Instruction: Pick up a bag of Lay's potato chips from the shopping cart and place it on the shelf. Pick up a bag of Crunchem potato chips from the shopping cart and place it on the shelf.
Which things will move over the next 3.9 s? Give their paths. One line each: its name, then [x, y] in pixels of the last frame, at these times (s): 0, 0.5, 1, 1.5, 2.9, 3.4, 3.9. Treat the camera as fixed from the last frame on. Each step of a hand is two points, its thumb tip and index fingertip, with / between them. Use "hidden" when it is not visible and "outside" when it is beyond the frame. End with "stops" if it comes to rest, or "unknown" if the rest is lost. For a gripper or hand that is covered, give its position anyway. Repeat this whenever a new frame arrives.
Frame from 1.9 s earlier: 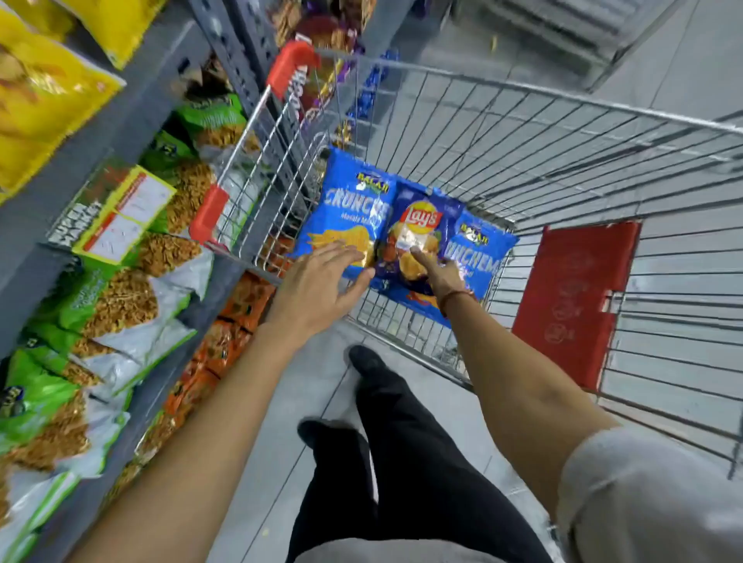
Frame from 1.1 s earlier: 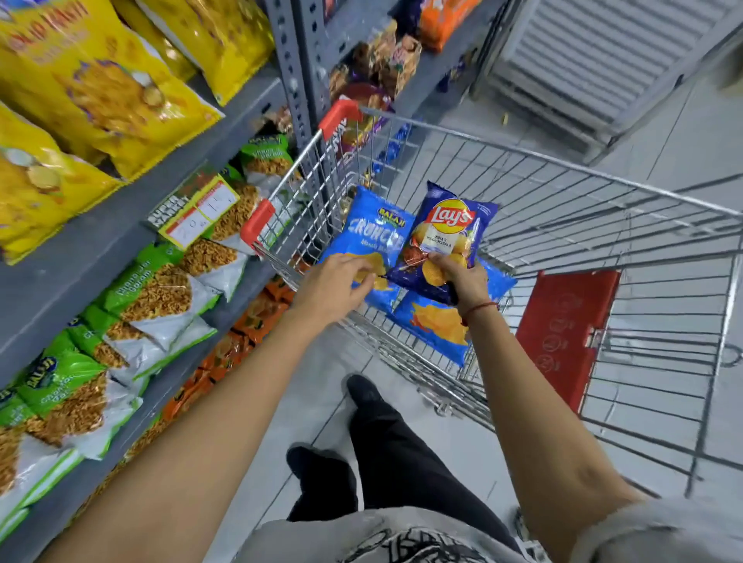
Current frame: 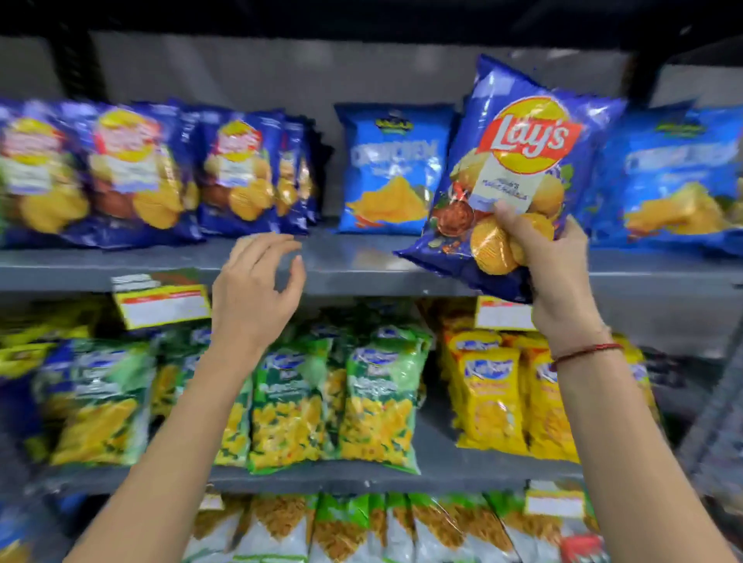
dark blue Lay's chip bag: [511, 183] [288, 170] [254, 184] [253, 191] stops
left hand: [293, 256]/[292, 248] [227, 258]/[222, 264] [222, 261]/[223, 262] [313, 257]/[310, 252] outside outside outside
right hand: [492, 208]/[509, 191] [269, 188]/[301, 173] [233, 196]/[279, 181] [371, 210]/[396, 197] outside outside outside

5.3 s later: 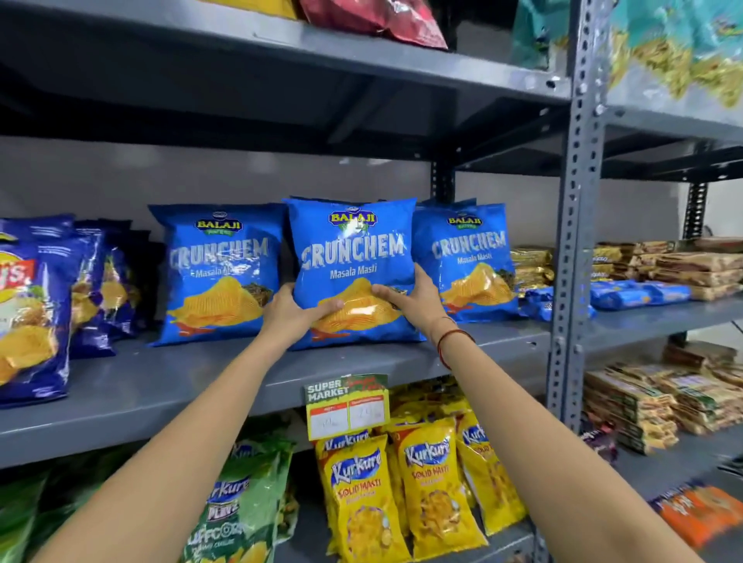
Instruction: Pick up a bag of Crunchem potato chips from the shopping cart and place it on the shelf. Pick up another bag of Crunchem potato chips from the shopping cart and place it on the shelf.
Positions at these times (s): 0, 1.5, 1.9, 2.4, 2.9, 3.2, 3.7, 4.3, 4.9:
blue Crunchem chip bag: outside outside outside outside outside outside [567, 374] [267, 246] [209, 286]
left hand: [344, 299]/[308, 288] outside outside outside outside outside [531, 445]/[494, 372] [234, 315]/[206, 267] [190, 335]/[164, 303]
right hand: [369, 286]/[396, 265] outside outside outside outside outside [585, 420]/[606, 399] [281, 277]/[297, 257] [213, 289]/[239, 274]

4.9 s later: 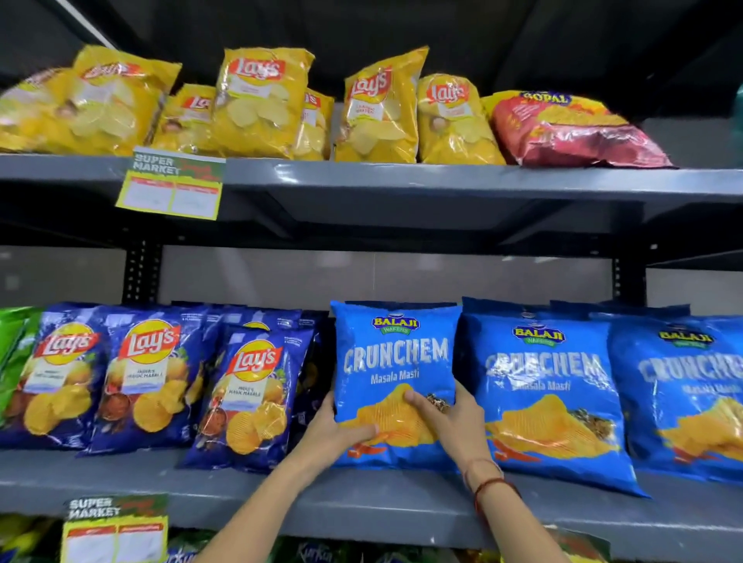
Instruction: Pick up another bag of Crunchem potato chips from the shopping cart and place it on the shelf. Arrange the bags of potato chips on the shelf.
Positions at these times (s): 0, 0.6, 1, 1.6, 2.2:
dark blue Lay's chip bag: [250, 395] [250, 395] [247, 395] [238, 373] [240, 378]
left hand: [377, 430]/[355, 392] [328, 409]/[309, 366] [179, 432]/[179, 408] [167, 451]/[158, 489] [163, 453]/[151, 493]
right hand: [404, 390]/[422, 375] [396, 383]/[420, 359] [249, 403]/[296, 378] [219, 414]/[266, 377] [226, 405]/[289, 372]

